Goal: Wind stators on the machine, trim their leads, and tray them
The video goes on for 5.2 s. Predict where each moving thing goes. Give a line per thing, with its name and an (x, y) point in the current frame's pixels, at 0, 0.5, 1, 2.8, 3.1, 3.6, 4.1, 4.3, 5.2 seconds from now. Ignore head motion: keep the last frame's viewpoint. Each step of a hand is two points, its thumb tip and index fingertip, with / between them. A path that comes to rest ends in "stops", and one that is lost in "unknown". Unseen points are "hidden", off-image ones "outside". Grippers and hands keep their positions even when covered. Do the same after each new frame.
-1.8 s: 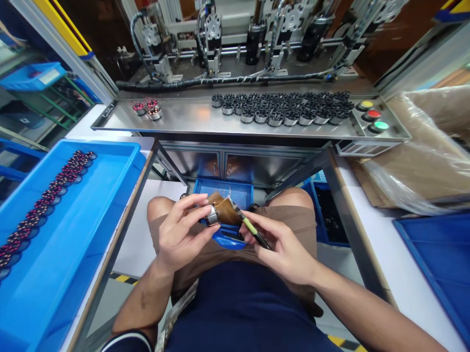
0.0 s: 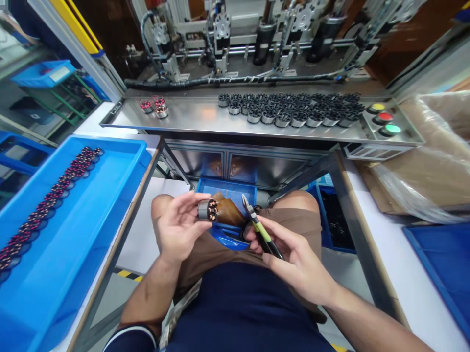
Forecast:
green and black wire cutters: (261, 231) (262, 230) (227, 176) (192, 109) stops
copper-wound stator: (208, 209) (198, 210) (201, 204) hidden hidden hidden hidden hidden hidden
red-wound stator: (147, 107) (147, 107) (147, 107) (145, 106) (127, 96) (237, 225) (236, 222) (236, 217) (231, 222)
left hand: (212, 222)/(196, 191) (185, 215)/(191, 182) (194, 216)/(194, 187) (151, 110)/(139, 95) (145, 110)/(125, 86) (241, 234)/(213, 195) (240, 225)/(217, 200) (242, 221)/(222, 198) (240, 234)/(221, 189)
right hand: (259, 250)/(248, 215) (261, 247)/(250, 218) (231, 189)/(213, 160) (180, 242)/(166, 225) (224, 219)/(214, 218) (243, 234)/(246, 233) (253, 254)/(246, 235) (234, 249)/(235, 239) (260, 258)/(267, 256)

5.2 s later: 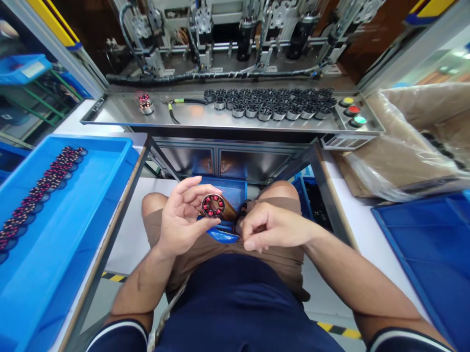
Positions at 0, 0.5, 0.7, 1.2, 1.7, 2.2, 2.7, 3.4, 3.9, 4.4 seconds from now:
red-wound stator: (213, 206) (221, 201) (209, 194) (215, 208) (216, 209) (206, 205) (210, 209) (209, 215) (216, 223) (218, 218)
left hand: (224, 219)/(204, 178) (219, 212)/(200, 176) (217, 209)/(211, 181) (225, 212)/(217, 192) (224, 213)/(218, 196) (220, 214)/(208, 188) (219, 213)/(212, 192) (218, 217)/(213, 196) (227, 238)/(225, 207) (236, 232)/(223, 201)
right hand: (242, 239)/(250, 239) (227, 197)/(236, 202) (226, 193)/(232, 198) (223, 209)/(231, 205) (223, 203)/(228, 201) (222, 206)/(226, 209) (229, 198)/(233, 209) (227, 221)/(224, 228) (224, 249)/(215, 233) (238, 225)/(230, 225)

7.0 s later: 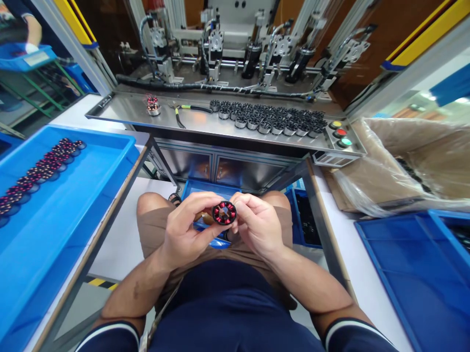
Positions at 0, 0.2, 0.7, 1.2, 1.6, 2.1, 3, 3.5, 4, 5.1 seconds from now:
red-wound stator: (224, 213) (225, 213) (228, 217) (224, 208) (224, 230) (214, 219) (229, 201) (232, 204) (235, 209) (228, 211)
left hand: (226, 223)/(224, 202) (222, 226)/(221, 213) (229, 224)/(227, 209) (230, 228)/(218, 203) (210, 212)/(237, 232) (202, 193)/(231, 223) (226, 219)/(216, 193) (228, 211)/(229, 195) (230, 221)/(228, 190) (227, 230)/(225, 206)
right hand: (234, 201)/(233, 213) (236, 200)/(236, 212) (239, 224)/(243, 213) (240, 209)/(236, 213) (237, 218)/(229, 223) (231, 208)/(230, 220) (246, 192)/(243, 204) (253, 194)/(250, 206) (249, 202)/(249, 210) (244, 208)/(220, 212)

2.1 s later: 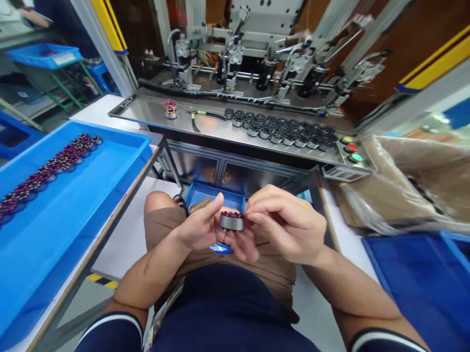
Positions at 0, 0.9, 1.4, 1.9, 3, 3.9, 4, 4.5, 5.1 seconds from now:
red-wound stator: (232, 220) (247, 204) (249, 207) (252, 212) (245, 214) (241, 211) (241, 210) (237, 211) (237, 214)
left hand: (222, 194)/(245, 226) (243, 220)/(234, 195) (245, 213)/(245, 199) (246, 223)/(243, 193) (244, 231)/(243, 208) (244, 225)/(241, 197) (244, 225)/(241, 197) (242, 224)/(240, 196) (238, 220)/(245, 204)
right hand: (249, 211)/(249, 221) (265, 197)/(260, 208) (272, 199)/(267, 210) (267, 206)/(266, 214) (262, 211)/(235, 214) (248, 228)/(251, 214) (250, 227)/(253, 217) (258, 214)/(261, 221) (265, 230)/(266, 206)

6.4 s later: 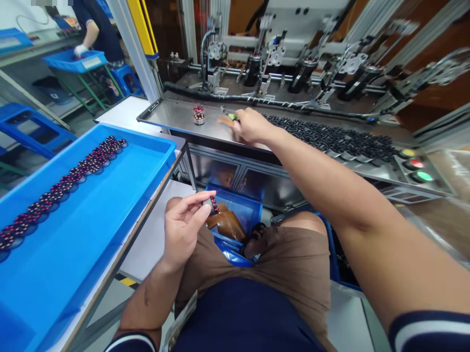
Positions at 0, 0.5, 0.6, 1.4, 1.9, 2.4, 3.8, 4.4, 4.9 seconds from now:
green and black wire cutters: (234, 117) (306, 251) (303, 276) (298, 271) (296, 274) (295, 274) (300, 255) (320, 283) (316, 285)
red-wound stator: (210, 205) (239, 216) (257, 218) (270, 229) (274, 237) (272, 238) (265, 235) (267, 238) (268, 239)
left hand: (209, 204)/(208, 193) (247, 226)/(239, 201) (264, 231)/(256, 204) (277, 242)/(272, 214) (272, 239)/(277, 223) (268, 238)/(282, 228) (263, 243)/(268, 219) (264, 244)/(279, 232) (258, 247)/(273, 235)
right hand: (234, 118)/(234, 120) (290, 269)/(288, 230) (286, 290)/(289, 251) (281, 281)/(281, 246) (282, 276)/(280, 247) (282, 278)/(280, 248) (290, 265)/(284, 231) (318, 306)/(294, 261) (319, 318)/(286, 259)

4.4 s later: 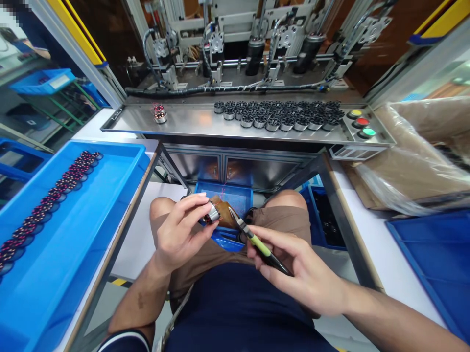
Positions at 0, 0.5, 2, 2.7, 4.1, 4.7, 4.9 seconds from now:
green and black wire cutters: (256, 242) (250, 244) (252, 223) (248, 221) (188, 117) stops
red-wound stator: (211, 213) (212, 214) (204, 209) (184, 208) (60, 193) hidden hidden
left hand: (215, 220)/(214, 205) (211, 224)/(204, 208) (206, 218)/(193, 193) (172, 210)/(178, 182) (71, 189)/(63, 189) (163, 126)/(155, 111) (166, 122)/(154, 105)
right hand: (259, 262)/(237, 228) (257, 271)/(230, 228) (251, 245)/(236, 212) (246, 239)/(236, 211) (187, 121)/(190, 115) (183, 100)/(186, 85) (180, 99)/(183, 85)

